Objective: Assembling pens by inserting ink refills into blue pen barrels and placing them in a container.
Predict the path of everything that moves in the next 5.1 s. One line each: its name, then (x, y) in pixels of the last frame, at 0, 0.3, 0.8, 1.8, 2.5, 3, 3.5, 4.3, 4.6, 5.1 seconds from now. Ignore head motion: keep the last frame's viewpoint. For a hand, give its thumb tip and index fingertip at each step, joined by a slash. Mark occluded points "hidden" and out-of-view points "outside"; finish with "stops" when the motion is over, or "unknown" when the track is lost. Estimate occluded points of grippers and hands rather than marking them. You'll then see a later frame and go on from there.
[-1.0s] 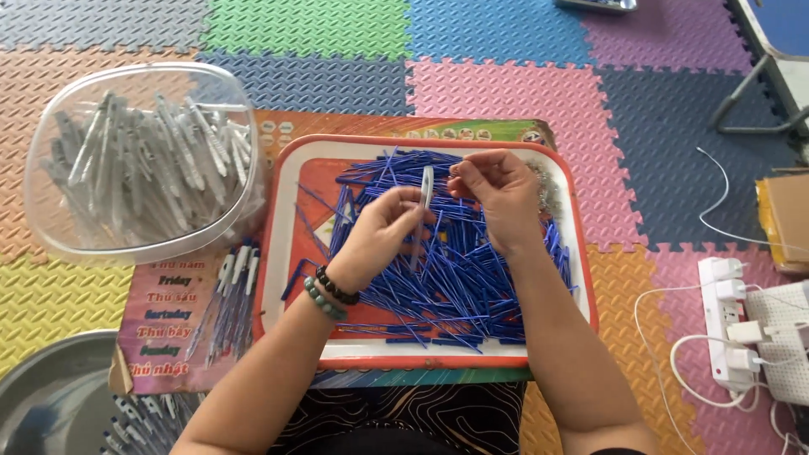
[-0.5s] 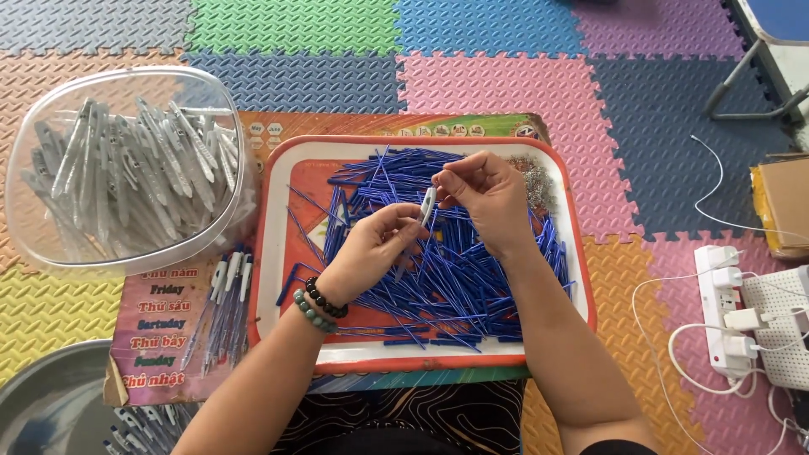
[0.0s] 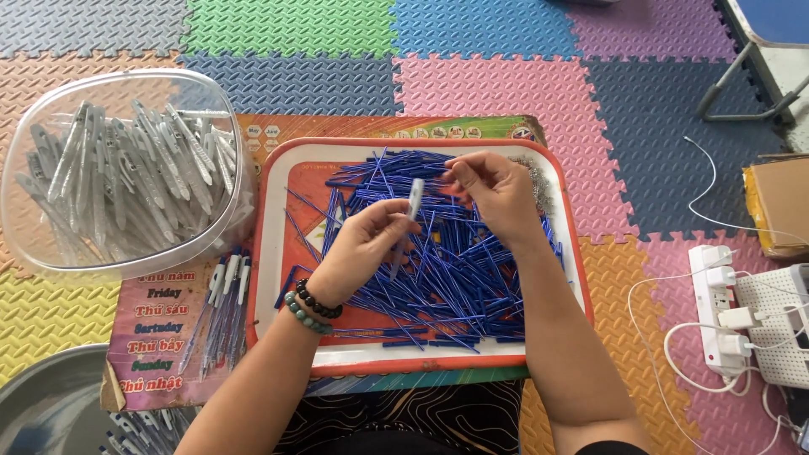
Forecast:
clear pen barrel with white clip: (408, 220) (394, 210) (411, 222) (416, 232) (403, 224) (399, 219) (406, 224) (407, 228) (408, 227) (413, 234)
blue ink refill: hidden (441, 200) (480, 169) (415, 236) hidden hidden hidden hidden hidden hidden
blue pen push button: hidden hidden hidden hidden hidden (453, 185) (436, 190) (444, 193) stops
left hand: (401, 218)/(411, 203) (390, 209)/(394, 190) (403, 228)/(412, 206) (408, 239)/(422, 216) (396, 226)/(405, 201) (394, 221)/(401, 195) (401, 227)/(408, 202) (400, 232)/(413, 208) (399, 234)/(413, 208) (408, 238)/(419, 210)
right hand: (454, 163)/(449, 166) (456, 215)/(453, 201) (532, 131)/(526, 138) (436, 186)/(435, 191) (457, 209)/(461, 203) (456, 180)/(456, 167) (447, 187)/(450, 178) (455, 180)/(456, 159) (453, 185)/(461, 157) (455, 174)/(457, 166)

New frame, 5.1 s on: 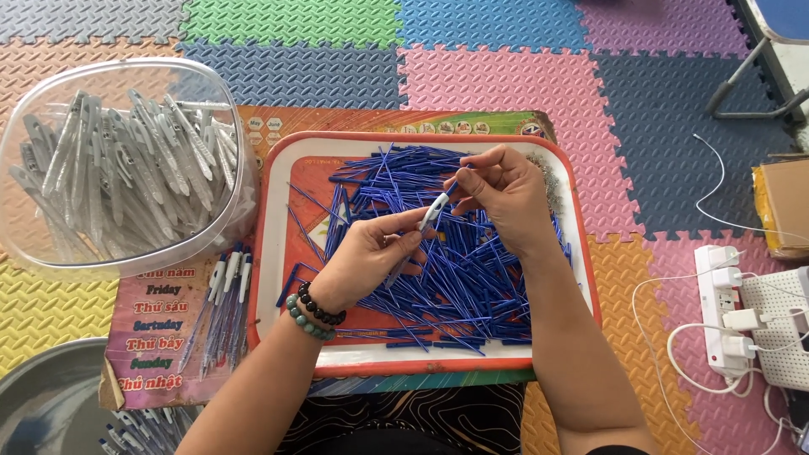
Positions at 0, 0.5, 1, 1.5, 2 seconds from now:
right hand: (465, 170)/(467, 162) (467, 168)/(464, 165) (467, 165)/(472, 170) (466, 163)/(469, 169) (457, 173)/(451, 172)

